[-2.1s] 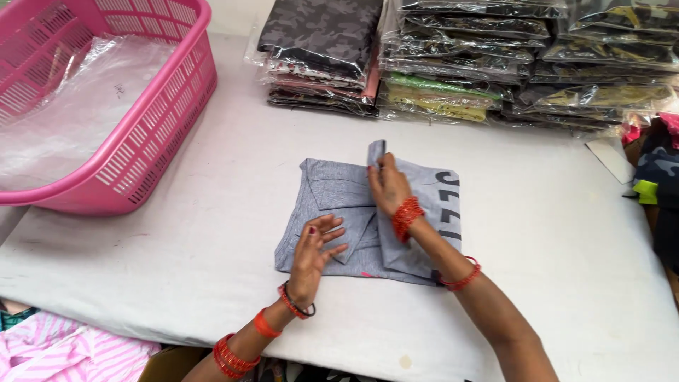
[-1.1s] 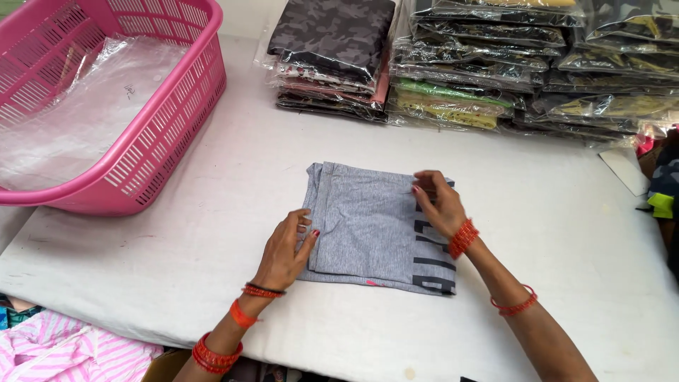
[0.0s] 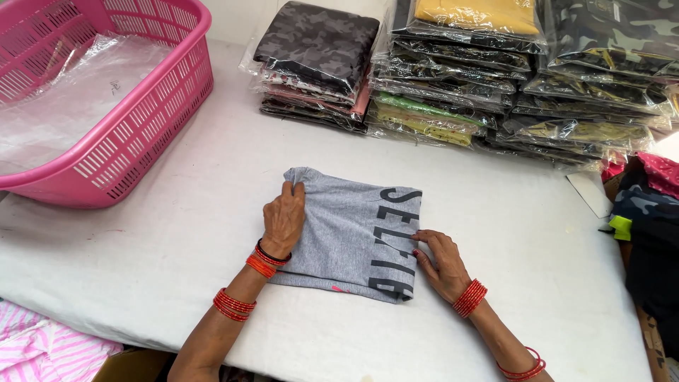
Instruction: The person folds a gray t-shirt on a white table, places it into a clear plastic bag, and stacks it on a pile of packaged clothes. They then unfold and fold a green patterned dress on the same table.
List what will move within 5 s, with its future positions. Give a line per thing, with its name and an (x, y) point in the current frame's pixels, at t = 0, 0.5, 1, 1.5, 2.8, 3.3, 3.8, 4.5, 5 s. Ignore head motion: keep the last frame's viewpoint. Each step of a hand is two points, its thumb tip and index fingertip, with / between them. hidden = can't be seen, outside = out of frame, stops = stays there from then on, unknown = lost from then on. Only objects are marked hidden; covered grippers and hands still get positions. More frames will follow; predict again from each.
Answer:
gray printed t-shirt: (345, 236) (337, 237) (344, 236) (341, 236) (343, 237) (369, 190) (429, 202) (412, 237) (412, 237)
left hand: (291, 197)/(295, 186) (326, 249)/(324, 218) (296, 269)/(285, 267) (315, 178)/(311, 174) (314, 186)/(308, 157) (326, 153)/(320, 134) (368, 218)/(370, 220) (367, 241)/(370, 234) (365, 270)/(371, 241)
right hand: (416, 254)/(413, 238) (391, 303)/(393, 276) (407, 299)/(410, 289) (403, 186)/(408, 183) (397, 209)/(417, 194) (432, 162)/(439, 150) (507, 251)/(504, 239) (501, 261)/(480, 243) (454, 279)/(468, 245)

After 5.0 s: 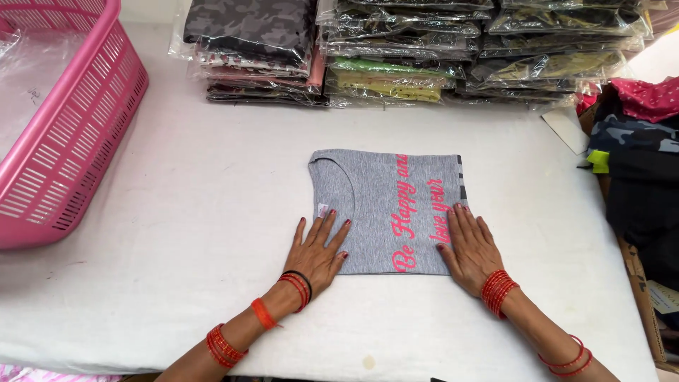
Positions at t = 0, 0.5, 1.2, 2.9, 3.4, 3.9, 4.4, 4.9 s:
clear plastic bag: hidden hidden hidden hidden hidden (29, 81) (263, 183) (276, 176)
left hand: (347, 255)/(349, 223) (388, 191)/(386, 162) (339, 170)/(332, 144) unknown
right hand: (439, 247)/(449, 210) (384, 200)/(388, 168) (449, 184)/(473, 160) unknown

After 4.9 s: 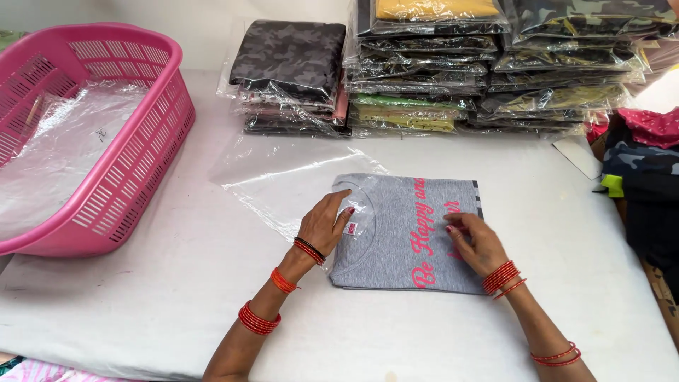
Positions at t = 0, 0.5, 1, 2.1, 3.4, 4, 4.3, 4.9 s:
gray printed t-shirt: (410, 233) (411, 230) (411, 230) (497, 231) (481, 253) (496, 254) (506, 246) (535, 236)
clear plastic bag: (297, 191) (312, 187) stops
left hand: (351, 210)/(346, 189) (408, 215)/(410, 190) (411, 196)/(408, 178) (443, 225)/(459, 217) (425, 267)/(437, 263) (457, 269)/(466, 265) (506, 274)/(502, 282) (397, 234)/(392, 221)
right hand: (450, 230)/(447, 221) (477, 250)/(499, 225) (479, 255)/(498, 219) (511, 311)/(541, 285) (541, 337)/(534, 306) (530, 299)/(538, 281) (537, 274)/(524, 260) (559, 256)/(553, 238)

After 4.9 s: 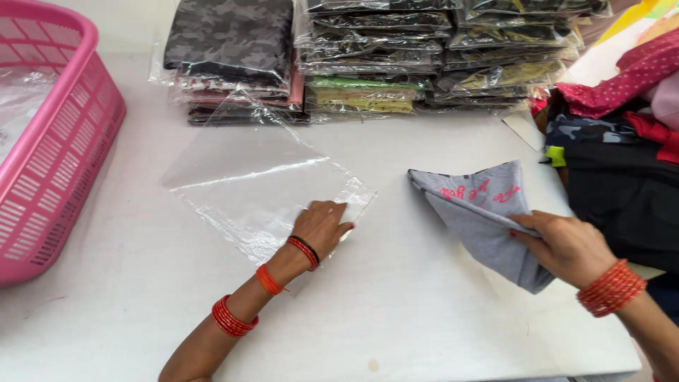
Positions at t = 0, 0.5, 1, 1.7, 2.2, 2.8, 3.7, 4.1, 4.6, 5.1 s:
gray printed t-shirt: (490, 220) (485, 195) (495, 203) (496, 216) (423, 227) (383, 234) (375, 250) (360, 234) (397, 229) (395, 245)
clear plastic bag: (267, 191) (262, 214) (268, 224) (246, 220) (267, 213) (255, 209) (259, 211) (263, 206) (248, 215) (258, 207)
left hand: (359, 231)/(354, 216) (324, 248)/(320, 233) (327, 239)/(347, 213) (326, 234)/(307, 244) (326, 237)/(332, 233) (307, 232)/(330, 205) (314, 242)/(338, 198) (311, 226)/(326, 192) (318, 251)/(340, 206) (312, 243)/(336, 206)
right hand: (513, 238)/(507, 222) (537, 214)/(519, 193) (551, 215)/(529, 198) (549, 227)/(526, 205) (521, 243)/(468, 212) (453, 237)/(423, 221) (454, 234)/(423, 225) (433, 212)/(410, 197) (440, 214)/(426, 202) (466, 263)/(441, 238)

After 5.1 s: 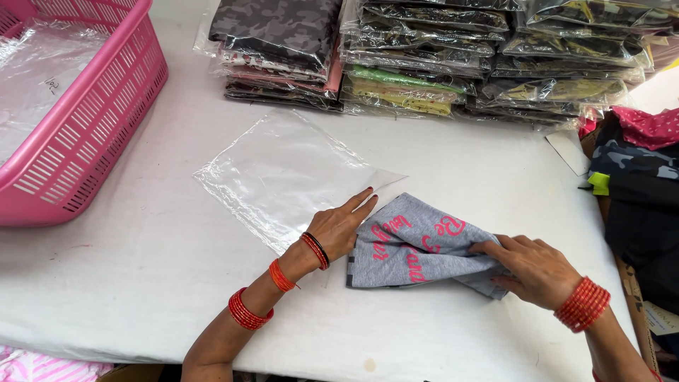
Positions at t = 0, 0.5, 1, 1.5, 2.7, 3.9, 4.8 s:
gray printed t-shirt: (424, 247) (427, 248) (424, 255) (427, 254) (338, 206) (356, 188) (346, 216)
clear plastic bag: (294, 188) (294, 187) (295, 184) (308, 194) (326, 196) (358, 202) (354, 221)
left hand: (343, 232)/(371, 199) (345, 231)/(374, 197) (346, 229)/(373, 192) (354, 235)/(385, 197) (379, 268)/(408, 224) (398, 281)/(421, 271) (414, 319)/(437, 315)
right hand: (498, 277)/(475, 247) (430, 228)/(428, 199) (420, 294)/(405, 253) (443, 265)/(428, 239) (352, 210)/(338, 172) (383, 213)/(388, 183) (331, 250)/(328, 228)

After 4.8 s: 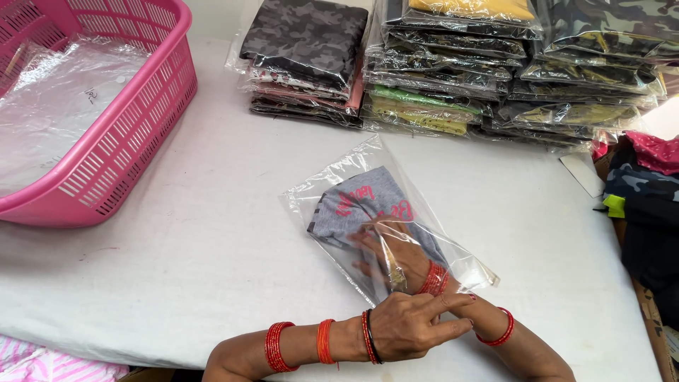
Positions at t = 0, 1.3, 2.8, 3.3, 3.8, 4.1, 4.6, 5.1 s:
gray printed t-shirt: (371, 225) (339, 228) (352, 217) (352, 214) (386, 205) (410, 202) (409, 196) (423, 197)
clear plastic bag: (382, 228) (352, 232) (362, 226) (363, 228) (392, 221) (411, 215) (412, 211) (425, 199)
left hand: (442, 326)/(466, 323) (444, 341)/(463, 333) (420, 331)/(445, 325) (340, 292)/(322, 250) (337, 253)/(340, 220) (358, 245)/(347, 211) (361, 273)/(371, 237) (351, 243)/(358, 234)
right hand: (357, 258)/(354, 235) (350, 242)/(341, 209) (364, 288)/(351, 249) (500, 256)/(492, 246) (453, 250)/(459, 231) (481, 273)/(481, 242) (482, 274)/(473, 250) (496, 259)/(497, 250)

